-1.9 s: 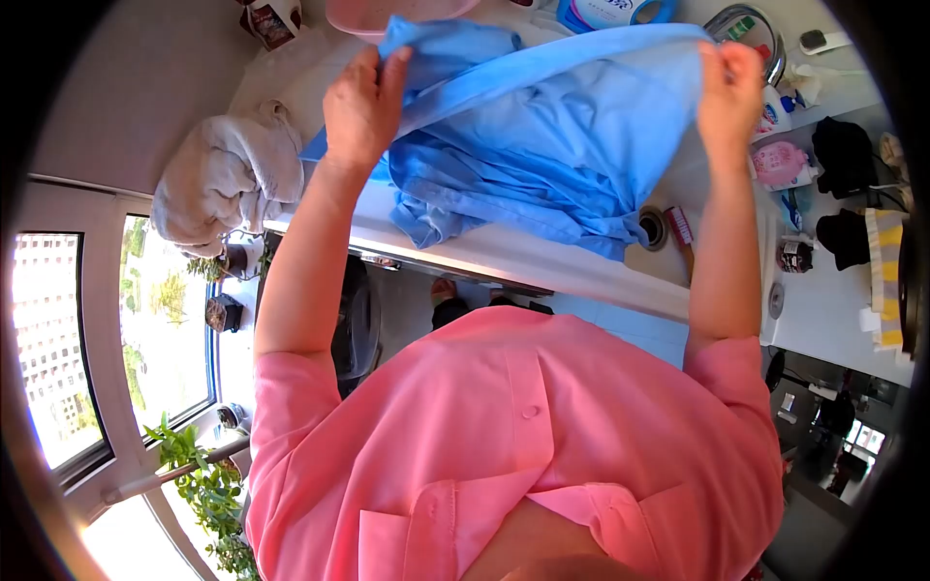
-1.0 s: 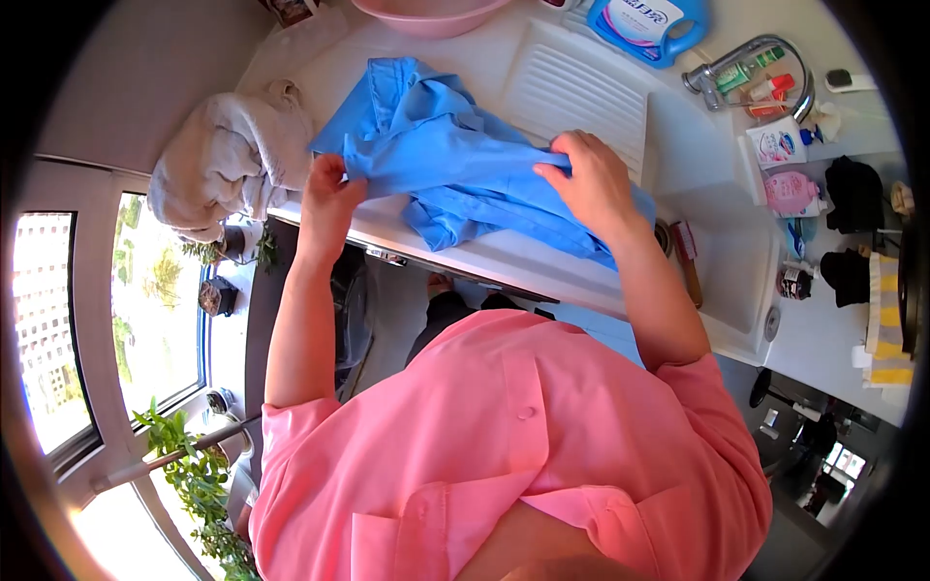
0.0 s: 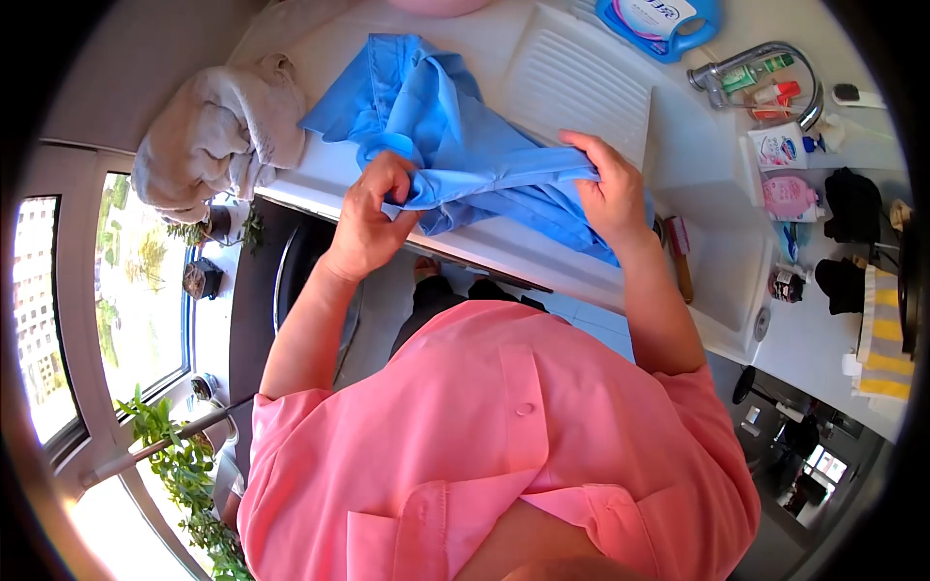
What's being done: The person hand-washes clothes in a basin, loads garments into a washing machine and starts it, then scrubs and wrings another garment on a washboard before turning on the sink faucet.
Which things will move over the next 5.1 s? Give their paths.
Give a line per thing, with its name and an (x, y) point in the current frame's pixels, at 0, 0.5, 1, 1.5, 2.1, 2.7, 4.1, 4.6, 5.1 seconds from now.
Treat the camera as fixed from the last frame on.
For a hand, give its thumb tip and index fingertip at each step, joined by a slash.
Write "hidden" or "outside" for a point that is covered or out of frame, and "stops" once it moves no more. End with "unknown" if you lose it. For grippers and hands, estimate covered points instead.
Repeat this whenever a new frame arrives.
light blue shirt: (465, 153) (484, 150) (504, 151) (514, 154) (518, 145) (503, 104) (526, 99) (528, 103) (622, 107)
left hand: (419, 206)/(398, 198) (441, 55)/(472, 70) (459, 84)/(486, 76) (480, 46)/(484, 49) (560, 206)/(547, 225) (576, 86)/(595, 99) (617, 87)/(627, 97) (570, 94)/(596, 100) (695, 100)/(689, 109)
right hand: (577, 169)/(573, 137) (450, 158)/(459, 140) (462, 86)/(470, 90) (540, 57)/(543, 75) (632, 191)/(626, 183) (581, 146)/(596, 151) (644, 89)/(646, 67) (592, 144)/(607, 134) (674, 125)/(681, 107)

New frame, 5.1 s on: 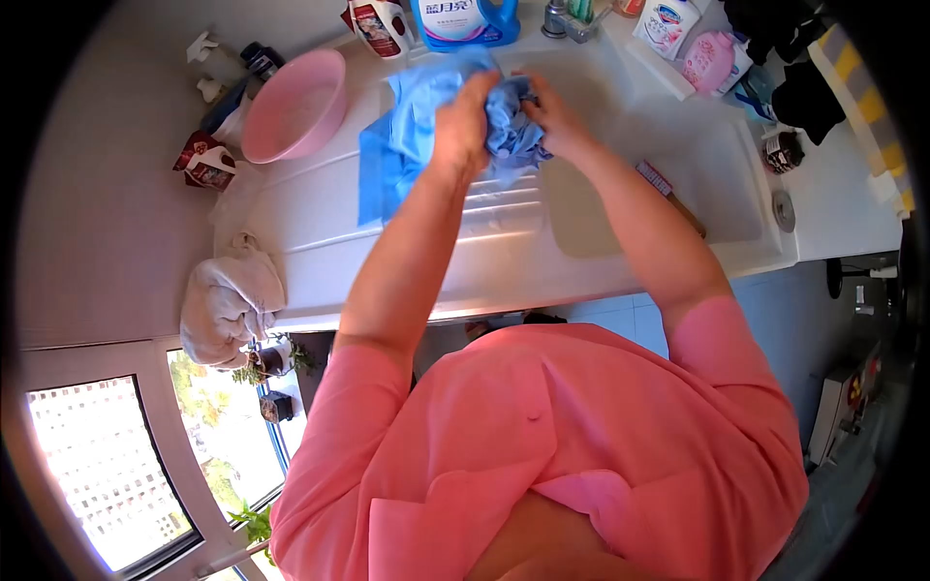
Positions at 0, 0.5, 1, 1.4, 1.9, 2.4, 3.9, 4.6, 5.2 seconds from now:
light blue shirt: (448, 128) (462, 129) (491, 107) (501, 98) (508, 105) (537, 116) (409, 82) (431, 181) (428, 170)
left hand: (483, 71)/(498, 78) (440, 84)/(484, 79) (496, 105)/(506, 101) (487, 66)/(480, 60) (437, 80)/(493, 88) (511, 124)/(529, 117) (312, 97)/(331, 87) (468, 231)/(451, 175) (471, 193)/(465, 150)
right hand: (509, 99)/(514, 75) (498, 189)/(491, 154) (504, 111)/(509, 108) (505, 110)/(514, 81) (518, 160)/(501, 148) (489, 155)/(497, 147) (472, 13)/(457, 18) (476, 224)/(476, 185) (451, 156)/(459, 133)

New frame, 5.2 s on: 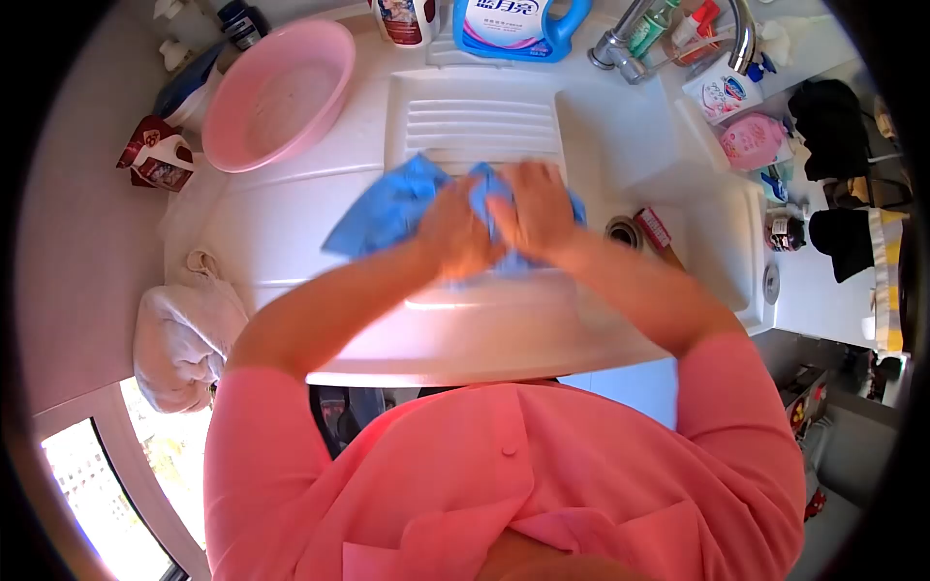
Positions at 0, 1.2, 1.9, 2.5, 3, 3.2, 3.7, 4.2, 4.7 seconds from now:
light blue shirt: (450, 211) (481, 167) (502, 189) (539, 185) (510, 197) (503, 216) (511, 216) (475, 188) (457, 224)
left hand: (496, 245)/(495, 190) (525, 196)/(492, 133) (435, 240)/(428, 222) (359, 246)/(357, 225) (299, 276)/(309, 233) (369, 213)/(434, 208) (414, 224)/(439, 200) (465, 236)/(418, 211) (549, 458)/(510, 339)
right hand: (488, 205)/(496, 173) (503, 157)/(511, 126) (523, 253)/(556, 179) (698, 160)/(645, 134) (620, 189)/(582, 134) (436, 275)/(394, 254) (419, 263)/(449, 249) (593, 265)/(560, 142) (565, 280)/(554, 239)

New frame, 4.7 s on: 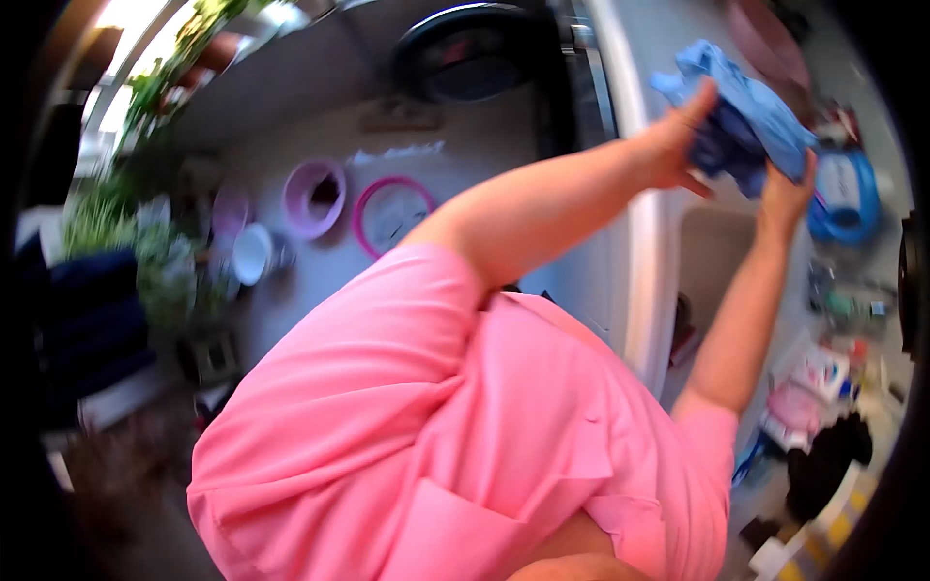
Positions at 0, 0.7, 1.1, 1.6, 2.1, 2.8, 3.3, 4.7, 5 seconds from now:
light blue shirt: (738, 116) (448, 143) (284, 226) (294, 209) (317, 198) stops
light grey garment: hidden (396, 226) (396, 226) (396, 226) (396, 226) (378, 219) (398, 223) (402, 226) (398, 238)
left hand: (709, 83)/(712, 116) (394, 125)/(419, 118) (275, 205)/(280, 206) (284, 186)/(282, 191) (356, 221)/(363, 228) (375, 217)/(392, 215) (385, 216)/(394, 215) (386, 220)/(396, 219) (395, 233)/(401, 232)
right hand: (768, 146)/(789, 136) (452, 188)/(450, 125) (433, 214)/(432, 213) (382, 244)/(383, 246) (404, 234)/(417, 215) (372, 242)/(369, 234) (408, 214)/(411, 213) (405, 209)/(414, 212) (382, 221)/(388, 217)

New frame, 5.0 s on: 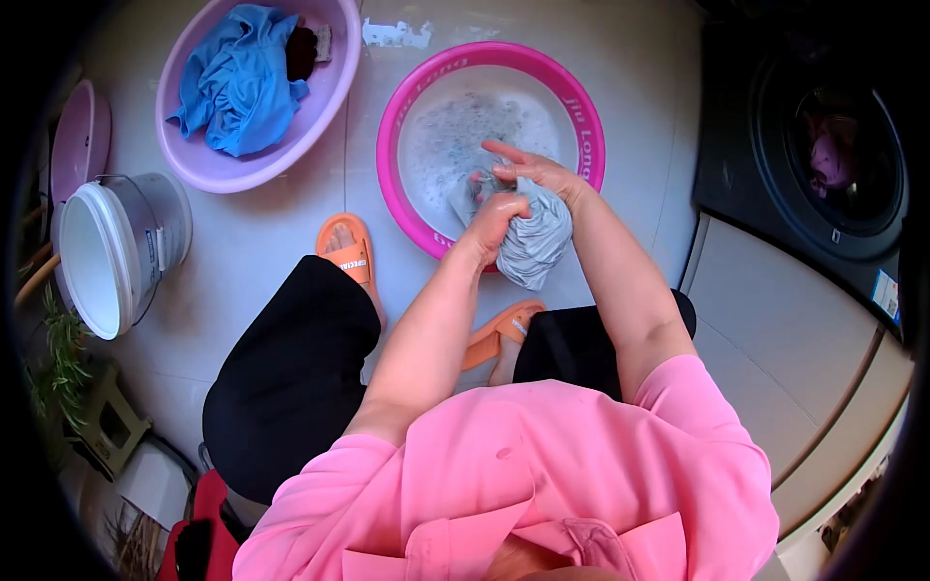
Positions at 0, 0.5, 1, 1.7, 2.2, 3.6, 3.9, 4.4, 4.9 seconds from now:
light grey garment: (523, 221) (507, 177) (506, 182) (496, 144) (517, 161) (550, 140) (503, 139) (500, 156) (483, 176)
left hand: (526, 208)/(538, 206) (495, 154)/(503, 166) (555, 204)/(551, 216) (476, 149)/(497, 158) (463, 102)/(497, 135) (541, 126)/(554, 111) (531, 118)/(540, 127) (480, 161)/(465, 164) (452, 137)/(487, 144)
right hand: (496, 166)/(481, 151) (477, 195)/(492, 194) (510, 144)/(497, 132) (484, 160)/(498, 175) (546, 157)/(536, 145) (602, 140)/(599, 119) (552, 160)/(552, 161) (512, 151)/(545, 128) (484, 207)/(481, 174)

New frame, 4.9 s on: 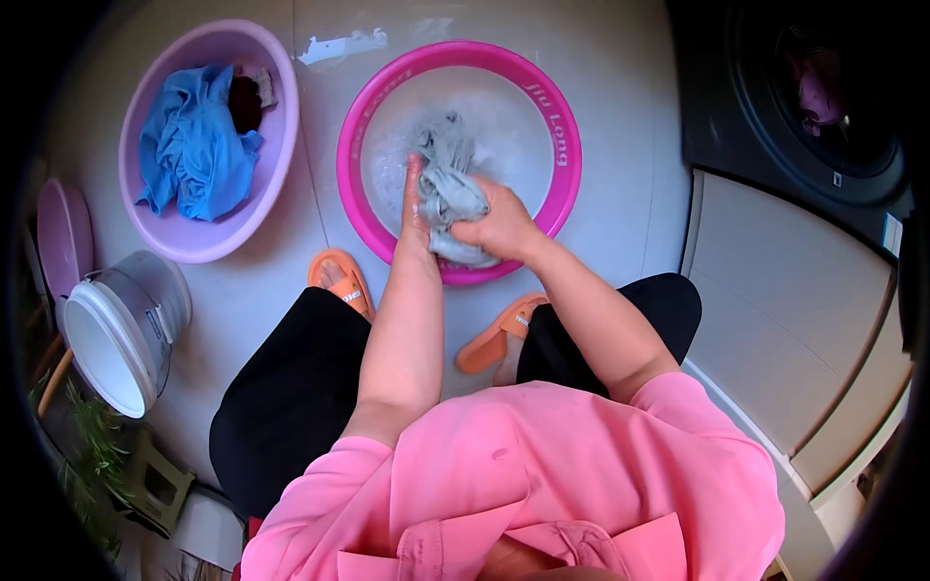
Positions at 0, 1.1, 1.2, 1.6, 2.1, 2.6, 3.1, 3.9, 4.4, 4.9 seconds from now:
light grey garment: (452, 189) (507, 167) (506, 167) (525, 130) (731, 4) hidden hidden hidden hidden hidden
white basin with magenta rim: (459, 161) (470, 160) (468, 161) (496, 122) outside hidden hidden hidden hidden hidden
left hand: (411, 156)/(451, 152) (366, 112)/(353, 99) (363, 113)/(351, 102) (370, 100)/(361, 99) outside unknown
right hand: (455, 229)/(446, 193) (534, 192)/(558, 173) (534, 191)/(556, 175) (573, 151)/(578, 133) (757, 32)/(748, 35) unknown

